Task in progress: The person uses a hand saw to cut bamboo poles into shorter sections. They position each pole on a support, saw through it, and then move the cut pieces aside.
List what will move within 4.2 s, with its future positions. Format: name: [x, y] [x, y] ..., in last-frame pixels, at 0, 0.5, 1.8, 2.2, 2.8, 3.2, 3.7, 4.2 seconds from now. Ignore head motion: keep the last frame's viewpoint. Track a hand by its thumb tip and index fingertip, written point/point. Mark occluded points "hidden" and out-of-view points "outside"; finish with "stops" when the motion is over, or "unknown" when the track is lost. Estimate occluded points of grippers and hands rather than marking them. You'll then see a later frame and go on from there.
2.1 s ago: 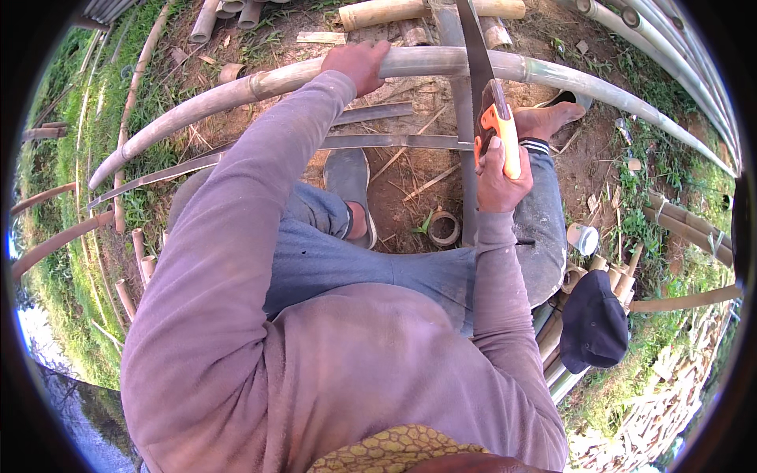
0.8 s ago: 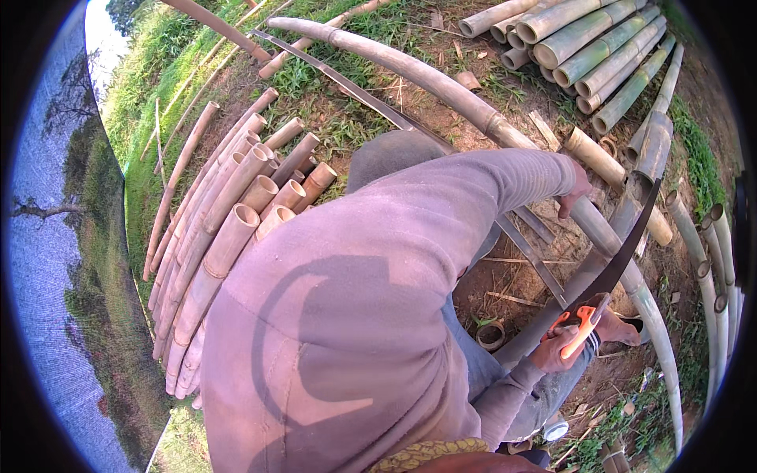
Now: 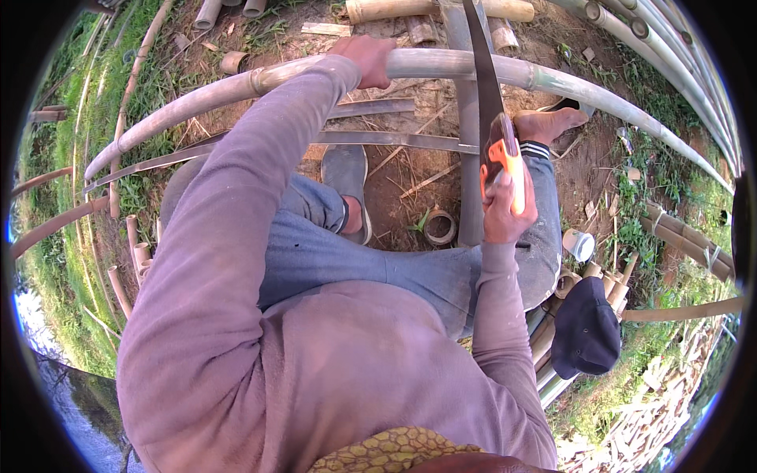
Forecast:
hand saw with orange handle: [492, 116] [490, 145] [487, 122] [487, 99] [488, 65] [485, 66] [491, 75] [486, 69]
long bamboo pole: [416, 64] [414, 64] [417, 44] [413, 44] [418, 45] stops
left hand: [384, 82]/[387, 55] [380, 83]/[385, 56] [385, 59]/[387, 33] [387, 60]/[388, 35] stops
right hand: [505, 174]/[511, 159] [494, 208]/[503, 188] [485, 192]/[504, 174] [494, 165]/[509, 149] [493, 120]/[509, 106] [487, 116]/[504, 102] [502, 129]/[515, 114] [488, 115]/[504, 102]

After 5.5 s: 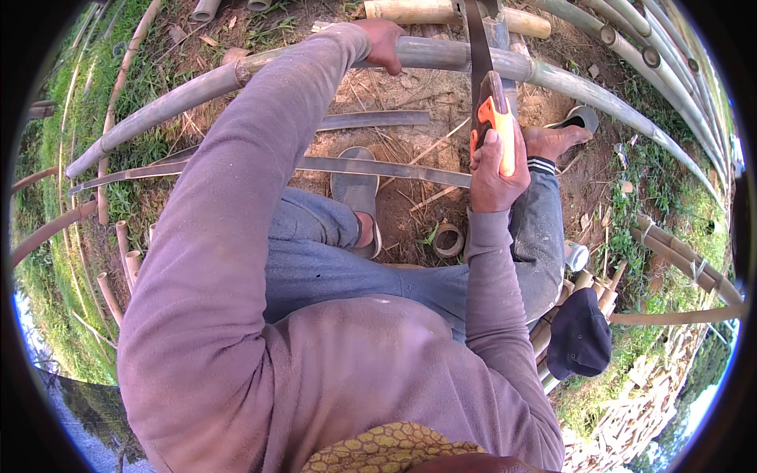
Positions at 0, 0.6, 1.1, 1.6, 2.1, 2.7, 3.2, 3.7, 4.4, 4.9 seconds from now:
hand saw with orange handle: [485, 80] [482, 132] [483, 159] [482, 155] [480, 122] [485, 102] [492, 132] [535, 146] [486, 131] [481, 141]
long bamboo pole: [416, 52] [414, 52] [418, 50] [420, 54] [420, 59] [422, 52] [420, 62] [441, 54] [429, 65] [422, 65]
left hand: [389, 71]/[396, 48] [385, 73]/[391, 51] [384, 70]/[391, 48] [388, 75]/[394, 49] [390, 78]/[397, 47] [390, 71]/[400, 35] [396, 83]/[399, 40] [380, 56]/[390, 34] [388, 67]/[398, 46] [387, 69]/[399, 48]
right hand: [489, 136]/[502, 122] [486, 200]/[499, 181] [484, 229]/[501, 203] [483, 233]/[502, 207] [483, 191]/[500, 171] [484, 167]/[501, 147] [489, 211]/[507, 187] [528, 231]/[546, 205] [482, 202]/[501, 182] [481, 215]/[504, 192]

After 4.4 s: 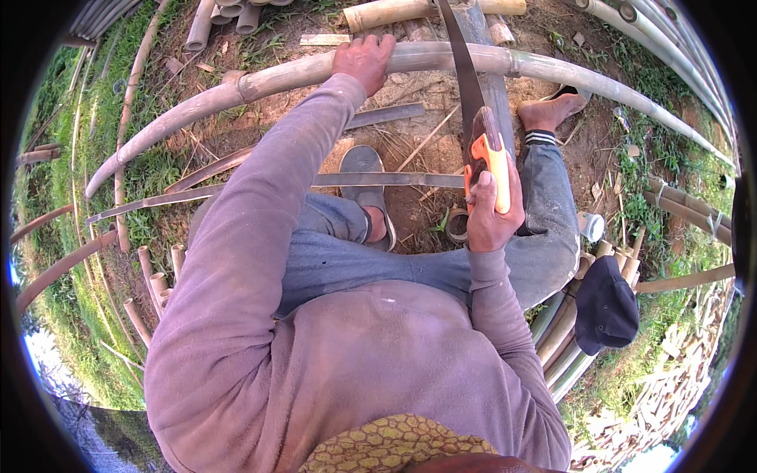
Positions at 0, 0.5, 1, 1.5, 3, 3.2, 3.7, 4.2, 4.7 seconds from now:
hand saw with orange handle: [475, 109] [471, 117] [471, 135] [464, 62] [461, 80] [460, 43] [480, 63] [463, 59] [405, 136]
long bamboo pole: [414, 57] [409, 59] [412, 53] [414, 37] [406, 28] [410, 25] [410, 13] [602, 64] [602, 64]
shorter bamboo section: hidden hidden hidden hidden hidden hidden hidden [238, 57] [191, 137]
left hand: [379, 66]/[385, 45] [378, 68]/[385, 46] [377, 63]/[380, 41] [378, 55]/[386, 30] [371, 27]/[376, 12] [379, 30]/[382, 14] [370, 28]/[377, 5] [372, 34]/[375, 9] [360, 124]/[372, 84]
right hand: [482, 176]/[499, 155] [482, 188]/[502, 164] [478, 208]/[498, 182] [470, 112]/[487, 94] [469, 138]/[487, 115] [465, 89]/[482, 72] [485, 133]/[502, 109] [465, 100]/[481, 84] [415, 145]/[434, 86]

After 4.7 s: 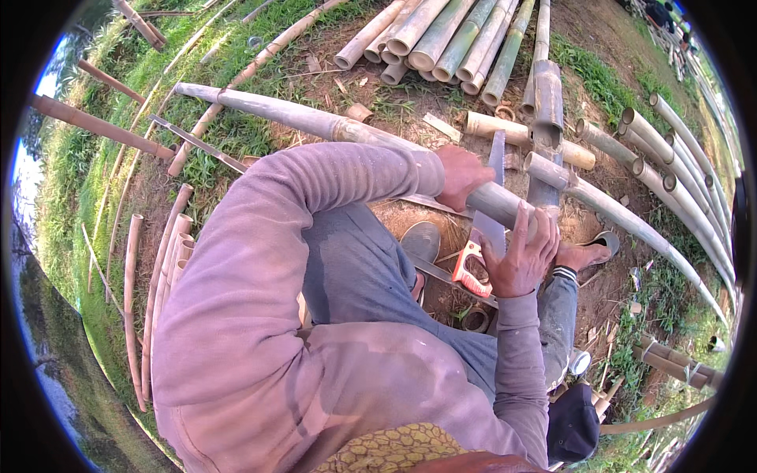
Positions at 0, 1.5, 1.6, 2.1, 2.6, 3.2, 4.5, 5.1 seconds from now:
hand saw with orange handle: [487, 227] [487, 227] [487, 227] [487, 227] [494, 198] [509, 233] [488, 229] [473, 206]
long bamboo pole: [633, 225] [633, 225] [633, 225] [633, 225] [633, 225] [642, 227] [476, 146] [422, 111]
shorter bamboo section: [361, 135] [552, 152] [556, 120] [499, 22] [477, 13] [448, 9] stops
thin bamboo measuring strip: [237, 166] [237, 166] [237, 166] [237, 166] [237, 166] [237, 166] [237, 166] [307, 196]
left hand: [457, 205]/[478, 182] [532, 116]/[506, 104] [531, 96]/[503, 82] [453, 128]/[448, 133] [449, 61]/[428, 61] [526, 184]/[538, 158] [289, 89]/[292, 95] [343, 230]/[349, 218]
right hand: [487, 238]/[523, 203] [503, 416]/[533, 399] [495, 384]/[517, 364] [455, 111]/[463, 113] [458, 240]/[467, 229] [489, 279]/[498, 271] [450, 291]/[470, 277] [468, 278]/[476, 253]

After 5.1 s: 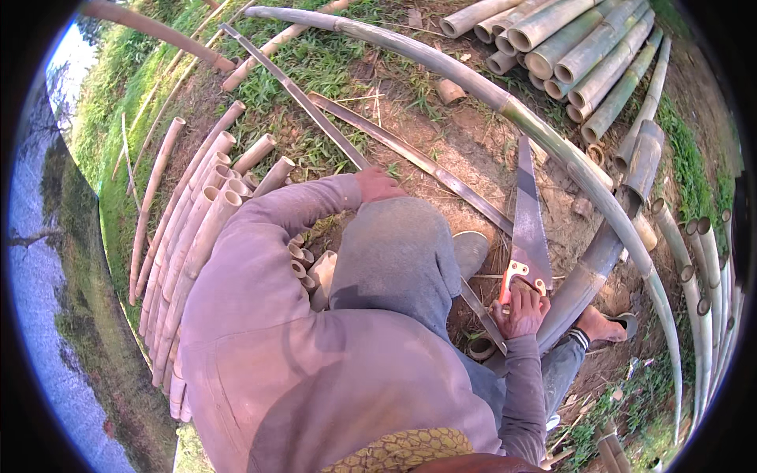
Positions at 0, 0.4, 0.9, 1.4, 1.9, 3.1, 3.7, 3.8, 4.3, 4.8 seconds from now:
hand saw with orange handle: [529, 236] [544, 225] [544, 225] [544, 225] [544, 225] [534, 324] [570, 334] [570, 333] [565, 324] [566, 343]
long bamboo pole: [556, 148] [556, 148] [556, 148] [556, 148] [556, 148] [608, 211] stops
thin bamboo measuring strip: [364, 168] [395, 166] [429, 123] [426, 118] [538, 118] [550, 139] stops
left hand: [389, 206]/[399, 195] [418, 189]/[428, 176] [453, 131]/[464, 131] [449, 121]/[457, 123] [495, 122]/[510, 101] [502, 114]/[520, 107] stops
right hand: [494, 305]/[513, 285] [510, 314]/[527, 298] [555, 270]/[568, 256] [561, 253]/[575, 238] [595, 203]/[609, 191] [512, 356]/[526, 347] [526, 381]/[532, 377] [526, 379]/[532, 375] [523, 369]/[527, 367] [519, 391]/[522, 385]

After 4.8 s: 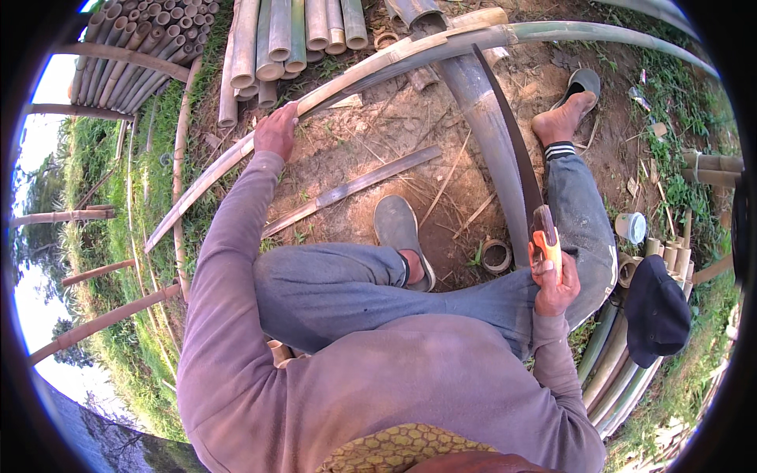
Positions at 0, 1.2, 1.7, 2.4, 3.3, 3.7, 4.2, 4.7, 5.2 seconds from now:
hand saw with orange handle: [528, 177] [535, 116] [522, 108] [522, 114] [527, 132] [504, 72] [522, 116] [513, 98] [506, 82]
long bamboo pole: [432, 53] [457, 56] [449, 57] [443, 60] [440, 63] [444, 58] [432, 58] [431, 56] [438, 53]
thin bamboo measuring strip: [317, 96] [293, 174] stops
left hand: [292, 121]/[293, 103] [462, 66]/[429, 46] [474, 47]/[439, 47] [474, 49]/[438, 52] [472, 50]/[436, 50] [452, 64]/[426, 40] [420, 76]/[414, 59] stops
right hand: [550, 258]/[549, 249] [551, 196]/[561, 183] [538, 179]/[554, 165] [540, 177]/[549, 166] [543, 198]/[548, 190] [522, 122]/[530, 118] [546, 176]/[558, 152] [542, 156]/[551, 136] [528, 135]/[540, 115]

